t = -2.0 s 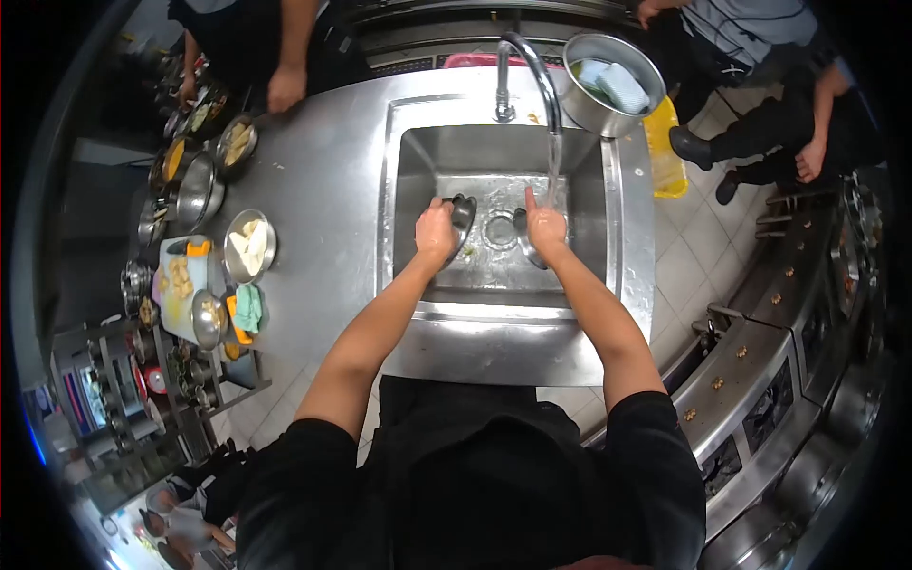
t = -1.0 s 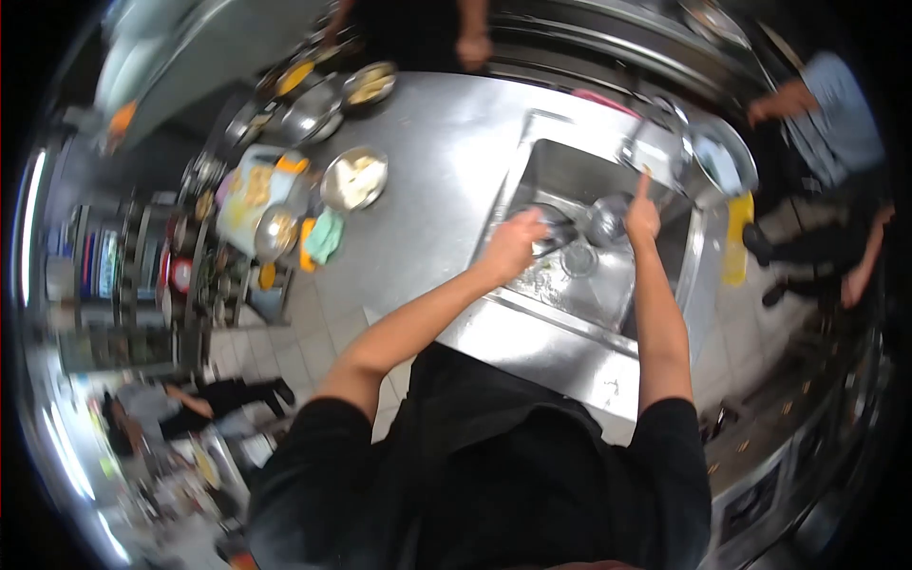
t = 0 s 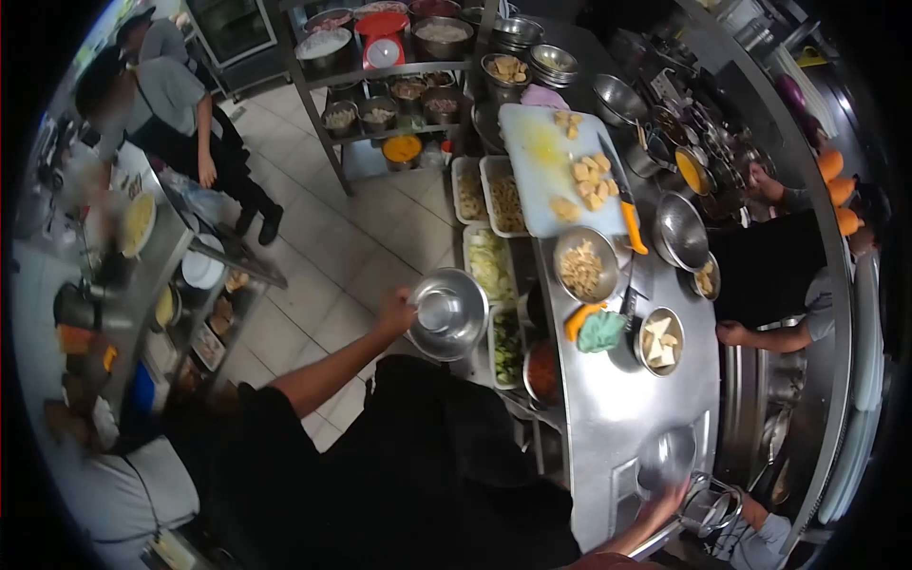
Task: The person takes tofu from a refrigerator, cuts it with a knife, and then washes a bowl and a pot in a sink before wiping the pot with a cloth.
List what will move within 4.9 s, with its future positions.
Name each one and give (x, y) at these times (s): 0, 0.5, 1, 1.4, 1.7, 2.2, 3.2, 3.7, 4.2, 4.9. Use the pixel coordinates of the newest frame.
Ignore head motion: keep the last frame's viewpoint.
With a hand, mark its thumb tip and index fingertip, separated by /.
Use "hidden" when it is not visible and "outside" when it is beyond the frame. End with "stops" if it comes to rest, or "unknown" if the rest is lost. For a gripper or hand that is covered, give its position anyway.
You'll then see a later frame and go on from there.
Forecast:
stainless steel bowl: (446, 313) (375, 148) (447, 7) hidden hidden hidden hidden hidden hidden hidden
stainless steel bowl: (665, 459) (440, 159) (454, 125) (567, 55) (521, 28) (521, 28) (521, 28) (521, 28) (521, 28) hidden
left hand: (427, 307)/(427, 304) (352, 158)/(349, 154) (421, 9)/(418, 8) (486, 18)/(483, 20) (461, 12)/(460, 17) (461, 84)/(468, 93) (572, 154)/(581, 158) (514, 94)/(524, 102) (429, 143)/(439, 145) (376, 207)/(377, 213)
right hand: (665, 479)/(686, 465) (479, 139)/(480, 115) (491, 99)/(492, 86) (575, 46)/(588, 44) (549, 17)/(558, 19) (464, 133)/(468, 152) (574, 180)/(580, 172) (547, 152)/(547, 147) (450, 129)/(449, 124) (428, 168)/(428, 165)

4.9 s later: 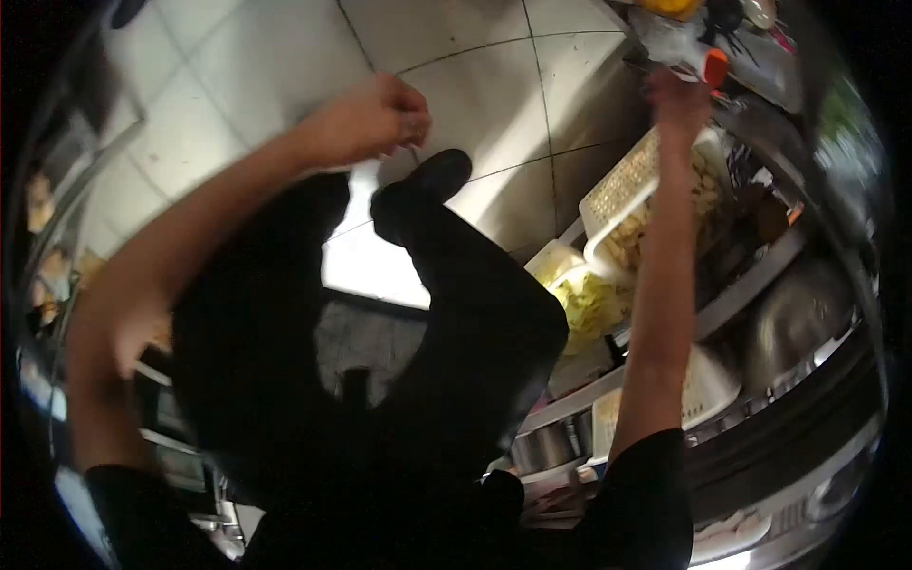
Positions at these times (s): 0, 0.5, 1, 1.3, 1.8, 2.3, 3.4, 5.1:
left hand: (428, 123)/(418, 145) (475, 49)/(464, 59) outside/(421, 8) outside outside outside (296, 12)/outside outside/(342, 8)
right hand: (665, 82)/(670, 76) (766, 15)/(772, 11) unknown

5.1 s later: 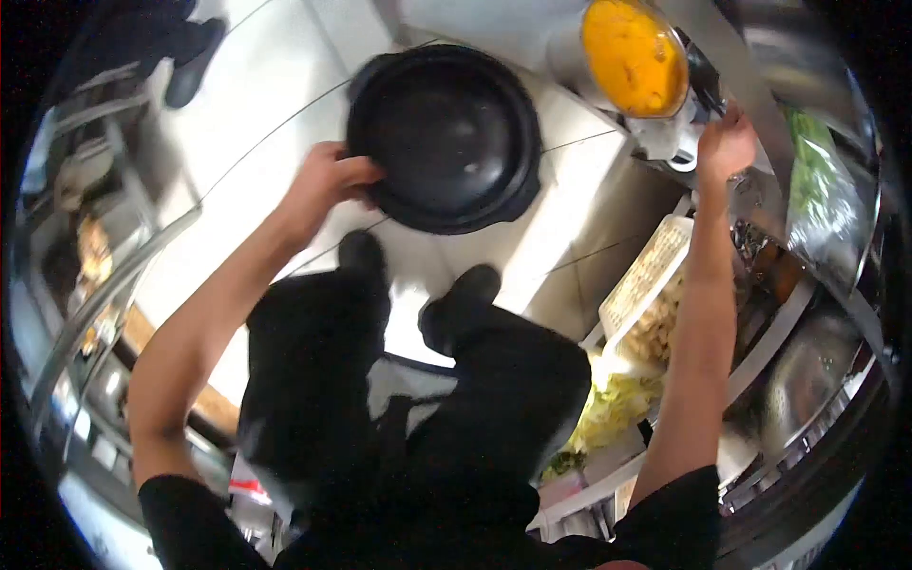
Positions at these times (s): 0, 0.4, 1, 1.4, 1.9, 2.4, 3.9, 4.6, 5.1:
black clay pot: (443, 138) (295, 507) outside outside outside outside outside outside outside
small white plate: hidden (606, 442) outside outside hidden hidden hidden hidden hidden
left hand: (371, 170)/(380, 173) (240, 541)/(250, 518) unknown
right hand: (724, 110)/(733, 114) (576, 485)/(572, 471) outside outside unknown

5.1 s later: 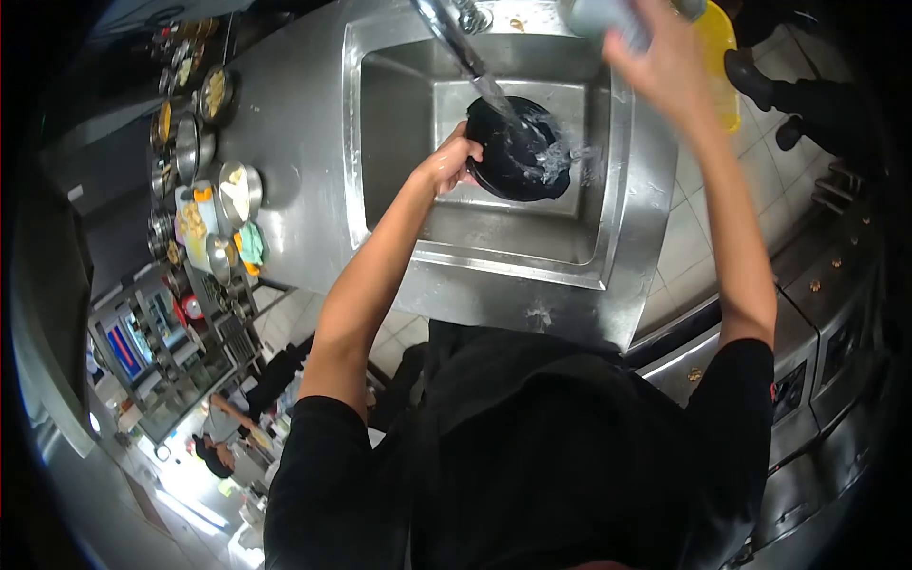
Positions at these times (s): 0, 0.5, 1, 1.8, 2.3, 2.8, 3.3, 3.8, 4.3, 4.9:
black clay pot: (517, 147) (470, 172) (456, 152) (451, 146) (461, 171) (524, 141) (528, 146) (514, 146) (546, 143) (515, 163)
pale blue sponge: (613, 20) (478, 165) (473, 132) (449, 137) (432, 140) (508, 196) (562, 103) outside stops
left hand: (480, 156)/(484, 126) (448, 194)/(438, 161) (436, 180)/(418, 135) (426, 173)/(419, 143) (422, 184)/(438, 167) (493, 147)/(495, 118) (502, 146)/(504, 138) (491, 161)/(504, 159) (535, 129)/(528, 111) (500, 74)/(478, 29)
right hand: (609, 39)/outside (483, 175)/(485, 172) (469, 151)/(471, 150) (422, 157)/(422, 154) (435, 139)/(423, 133) (497, 181)/(486, 177) outside (489, 144)/(486, 130) (526, 153)/(521, 147) (527, 148)/(524, 133)

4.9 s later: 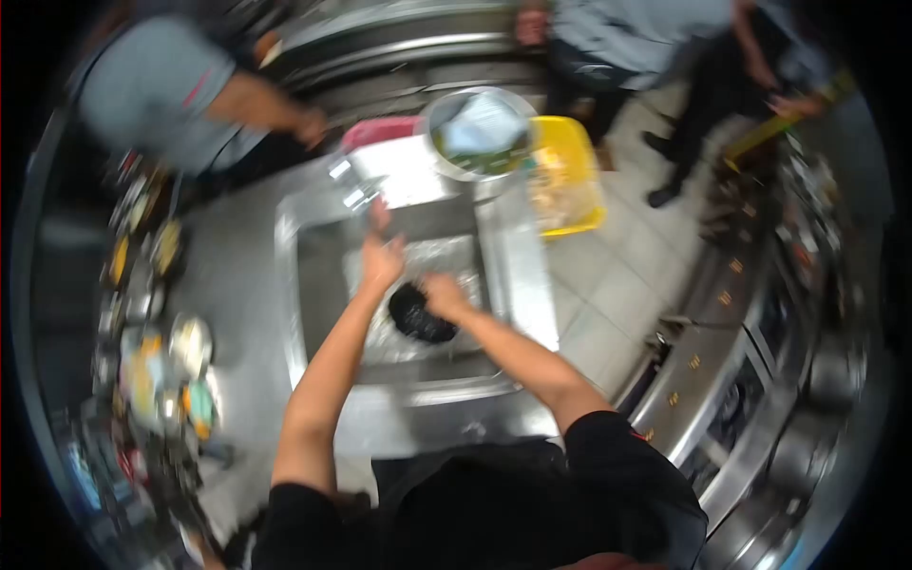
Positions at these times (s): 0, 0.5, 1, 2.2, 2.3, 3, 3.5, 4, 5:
black clay pot: (422, 312) (414, 339) (315, 370) (327, 403) (330, 427) (234, 486) (260, 475) (418, 495) (343, 529)
blue cloth: hidden (783, 566) (783, 566) (783, 566) (783, 566) (783, 566) (783, 566) hidden outside
left hand: (400, 240)/(381, 206) (383, 282)/(380, 248) (305, 384)/(268, 352) (313, 406)/(300, 388) (303, 428)/(292, 408) (243, 509)/(241, 494) (240, 490)/(249, 478) (377, 519)/(383, 491) (291, 530)/(304, 494)
right hand: (429, 297)/(425, 286) (423, 321)/(412, 310) (335, 361)/(319, 349) (363, 385)/(334, 385) (360, 410)/(327, 412) unknown

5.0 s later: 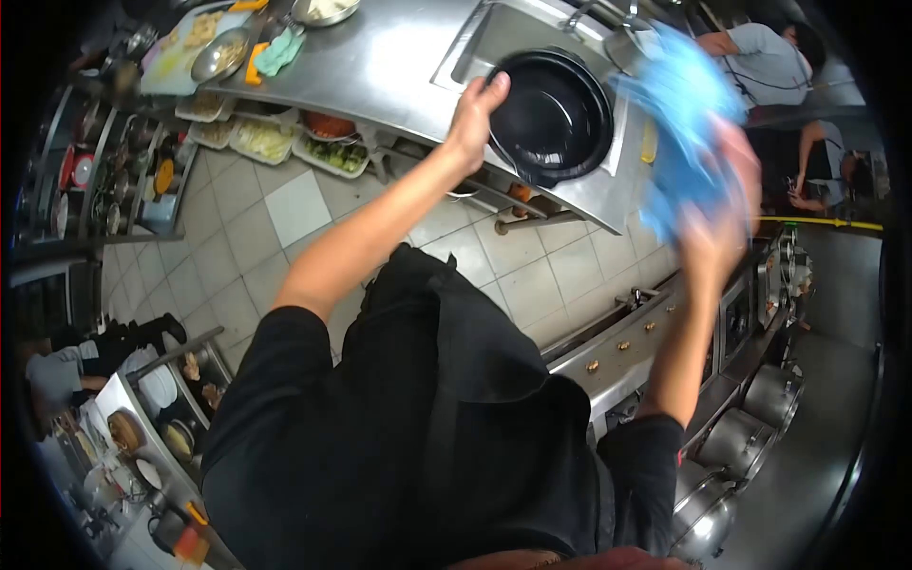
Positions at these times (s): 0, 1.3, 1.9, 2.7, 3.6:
black clay pot: (547, 115) (380, 20) (344, 12) outside outside
blue cloth: (684, 128) (377, 29) (337, 13) outside (409, 51)
left hand: (502, 74)/(505, 79) (349, 4)/(346, 7) outside outside outside
right hand: (676, 183)/(712, 139) (386, 50)/(395, 41) (329, 28)/(334, 18) outside (423, 49)/(424, 52)

